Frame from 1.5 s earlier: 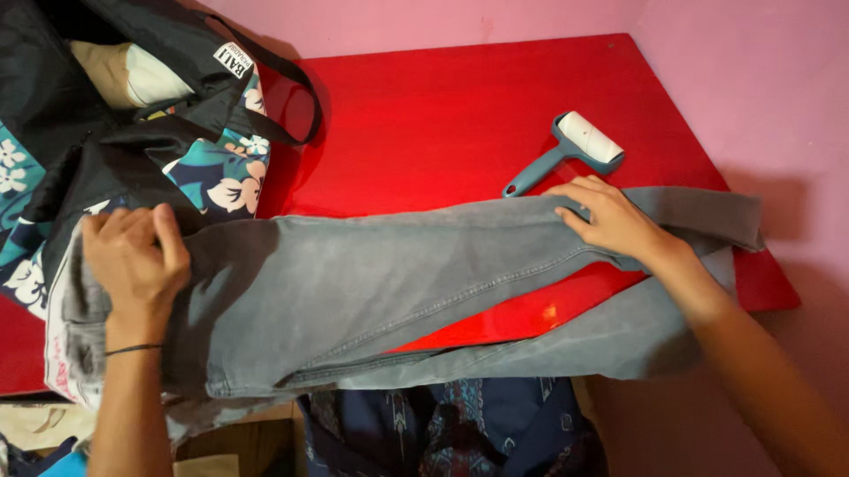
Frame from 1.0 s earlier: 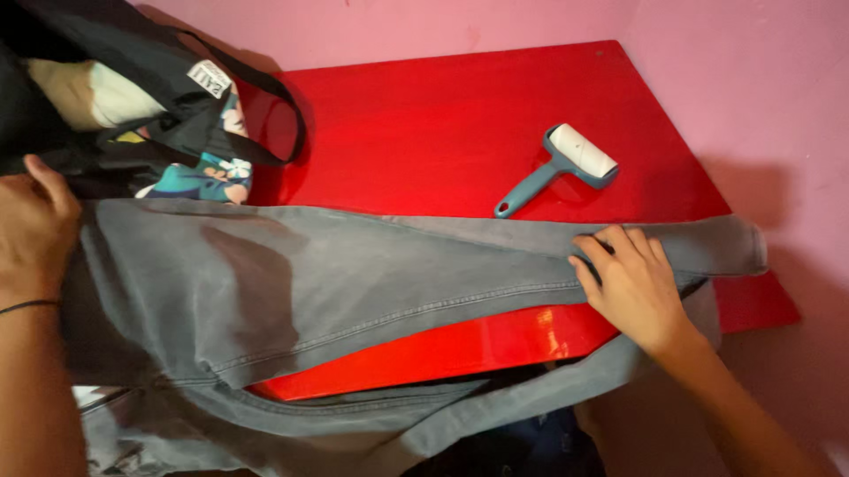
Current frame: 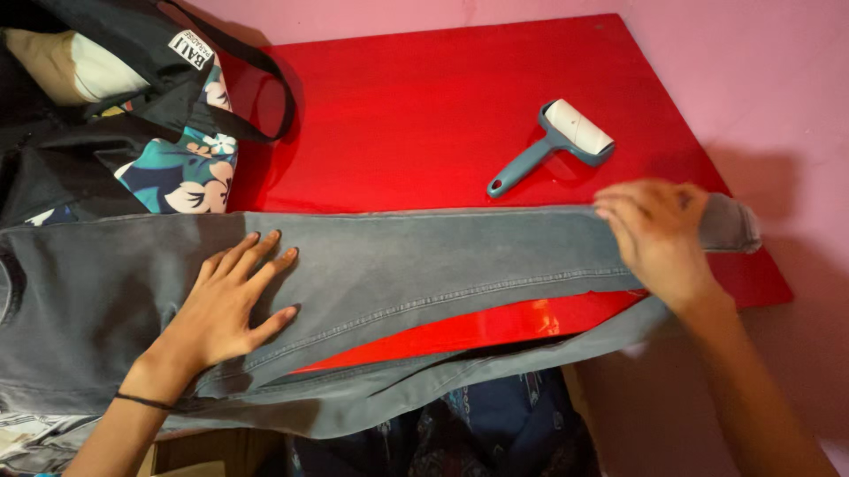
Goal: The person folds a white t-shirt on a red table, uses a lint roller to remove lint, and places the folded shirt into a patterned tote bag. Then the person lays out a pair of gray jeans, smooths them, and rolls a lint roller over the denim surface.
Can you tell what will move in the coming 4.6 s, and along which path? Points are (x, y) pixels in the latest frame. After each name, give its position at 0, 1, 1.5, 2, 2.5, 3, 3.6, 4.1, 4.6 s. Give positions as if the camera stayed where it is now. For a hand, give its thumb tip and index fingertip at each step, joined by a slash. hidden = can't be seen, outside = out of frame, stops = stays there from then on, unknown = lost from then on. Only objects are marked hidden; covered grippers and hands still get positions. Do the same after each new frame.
gray jeans: (332, 272) (321, 274) (320, 267) (314, 264) (307, 265) stops
lint roller with teal handle: (560, 139) (560, 139) (560, 139) (560, 139) (560, 139) (560, 139) (601, 130) (736, 289) (727, 245)
left hand: (292, 309)/(290, 251) (444, 271)/(453, 213) (447, 270)/(454, 215) (447, 272)/(455, 217) (434, 288)/(448, 227) (428, 289)/(440, 229) (425, 288)/(432, 229) (564, 288)/(583, 233) (570, 288)/(590, 231)
right hand: (601, 216)/(598, 210) (611, 226)/(623, 183) (652, 208)/(703, 163) (726, 201)/(752, 183) (711, 213)/(725, 201) (611, 180)/(627, 153) (573, 181)/(578, 168) (744, 357)/(766, 302) (752, 282)/(759, 237)

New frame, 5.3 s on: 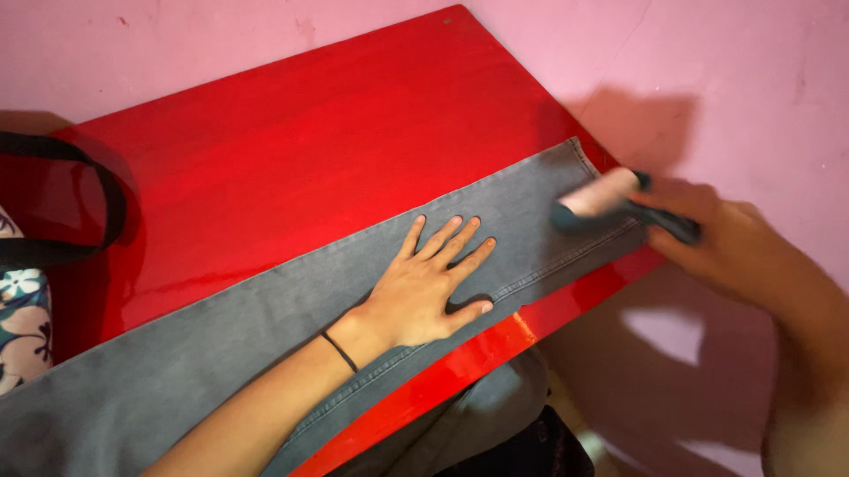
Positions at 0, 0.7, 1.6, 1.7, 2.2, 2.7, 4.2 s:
lint roller with teal handle: (616, 204) (596, 182) (646, 246) (637, 233) (577, 162) (576, 165) (527, 171)
right hand: (657, 237)/(642, 189) (626, 212)/(618, 166) (684, 281)/(680, 247) (669, 269)/(663, 226) (601, 192)/(595, 151) (599, 199)/(594, 156) (555, 207)/(548, 169)

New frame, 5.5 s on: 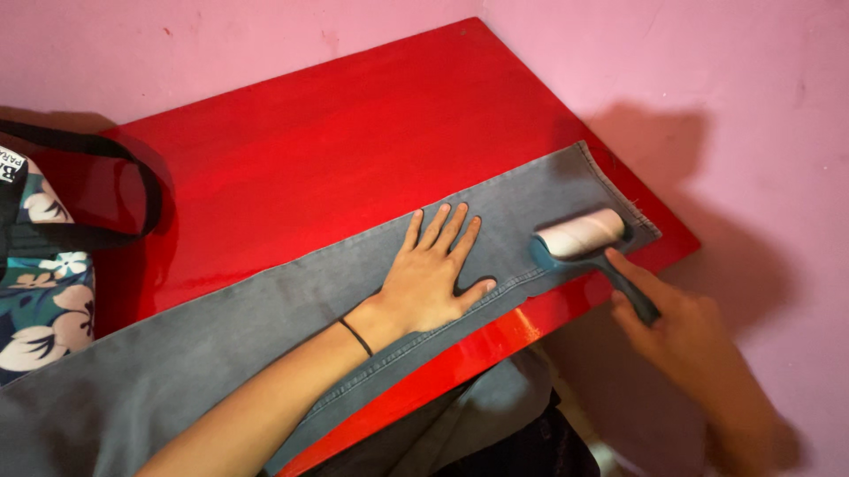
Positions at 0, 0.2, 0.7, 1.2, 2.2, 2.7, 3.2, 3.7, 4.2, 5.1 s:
lint roller with teal handle: (592, 253) (598, 261) (571, 269) (541, 222) (570, 299) (507, 252) (480, 204) (546, 308) (537, 296) (511, 262)
left hand: (489, 286)/(472, 218) (491, 284)/(472, 217) (491, 286)/(471, 217) (490, 286)/(465, 216) (481, 280)/(470, 219) (437, 208)/(439, 189) (414, 197)/(419, 178) (471, 256)/(478, 229) (459, 246)/(472, 219) (424, 189)/(425, 178)
right hand: (612, 297)/(618, 246) (624, 304)/(627, 258) (596, 315)/(595, 263) (560, 258)/(556, 214) (601, 358)/(603, 303) (529, 296)/(521, 246) (500, 243)/(496, 202) (573, 369)/(570, 307) (557, 349)/(550, 286) (536, 306)/(526, 249)

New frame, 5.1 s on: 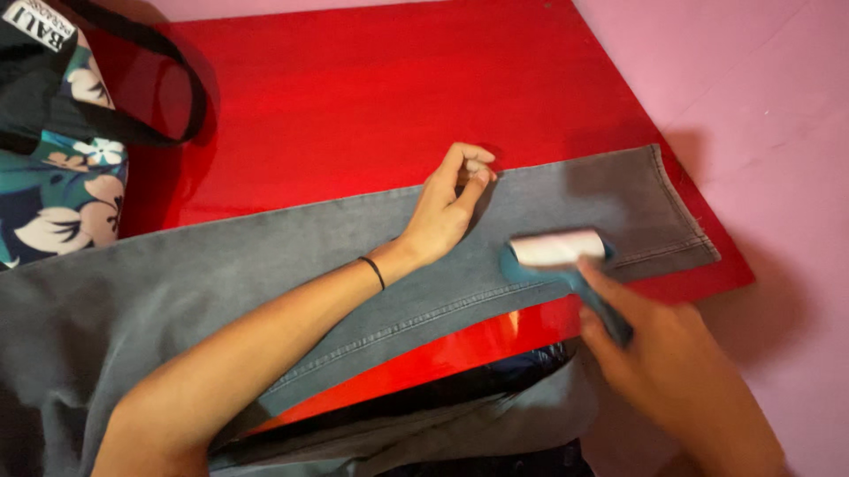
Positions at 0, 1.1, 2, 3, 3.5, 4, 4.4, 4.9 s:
lint roller with teal handle: (566, 270) (533, 315) (495, 232) (481, 286) (450, 205) (500, 349) (465, 303) (428, 211)
left hand: (486, 173)/(488, 163) (443, 146)/(458, 166) (396, 268)/(390, 200) (395, 268)/(387, 207) (395, 267)/(382, 201) (390, 267)/(381, 203) (368, 245)/(382, 204) (357, 231)/(367, 206)
right hand: (584, 321)/(586, 260) (542, 364)/(544, 292) (506, 280)/(514, 230) (492, 345)/(501, 290) (449, 250)/(461, 201) (515, 415)/(517, 345) (478, 375)/(484, 315) (429, 252)/(440, 205)

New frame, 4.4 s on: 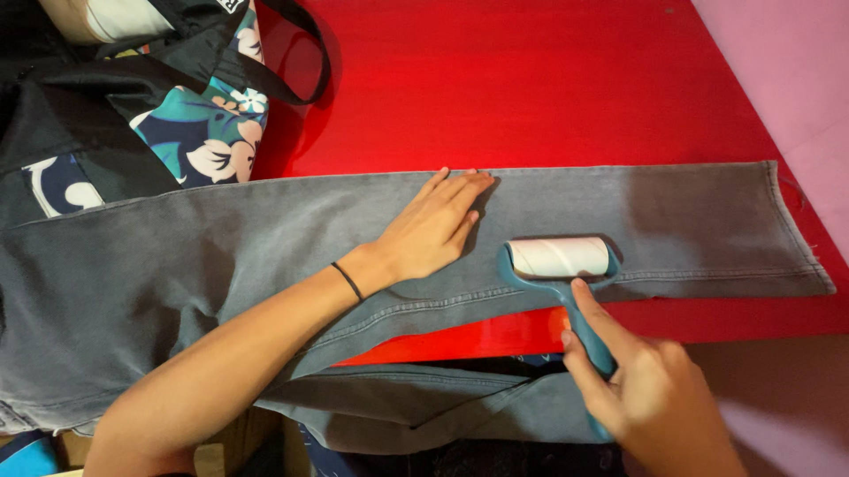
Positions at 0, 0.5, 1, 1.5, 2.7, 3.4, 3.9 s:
lint roller with teal handle: (564, 282) (543, 188) (566, 339) (538, 271) (542, 332) (505, 175) (534, 169)
left hand: (475, 216)/(492, 180) (471, 200)/(483, 179) (469, 199)/(482, 175) (456, 172)/(460, 155) (471, 220)/(476, 206) (454, 184)/(461, 162) (462, 235)/(444, 201)
right hand: (571, 351)/(581, 297) (541, 226)/(554, 185) (582, 398)/(591, 333) (538, 318)/(549, 265) (548, 394)/(559, 339) (497, 218)/(518, 172) (547, 221)/(555, 168)

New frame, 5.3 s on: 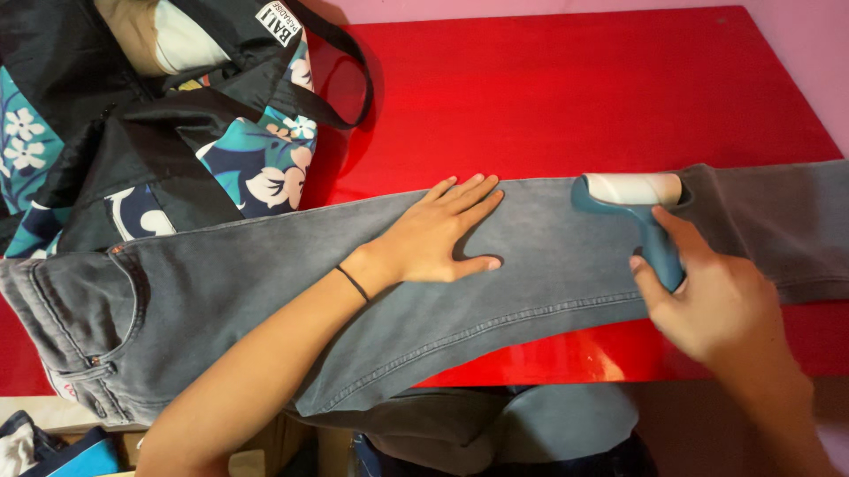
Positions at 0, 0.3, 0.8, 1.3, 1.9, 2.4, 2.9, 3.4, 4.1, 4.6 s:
lint roller with teal handle: (639, 209) (597, 204) (593, 221) (622, 319) (619, 346) (581, 285) (560, 198) (586, 312) (587, 215) (584, 345)
left hand: (498, 268)/(498, 192) (497, 267)/(502, 196) (497, 266)/(506, 196) (497, 264)/(506, 195) (499, 260)/(511, 192) (507, 254)/(492, 190) (500, 254)/(493, 189) (493, 250)/(490, 199) (493, 249)/(491, 199) (487, 241)/(492, 197)
right hand: (640, 266)/(669, 216) (603, 258)/(618, 198) (596, 279)/(606, 220) (637, 393)/(643, 315) (640, 430)/(641, 355) (597, 362)/(599, 295) (564, 241)/(571, 187) (603, 389)/(610, 317) (583, 266)/(598, 214) (604, 429)/(609, 355)

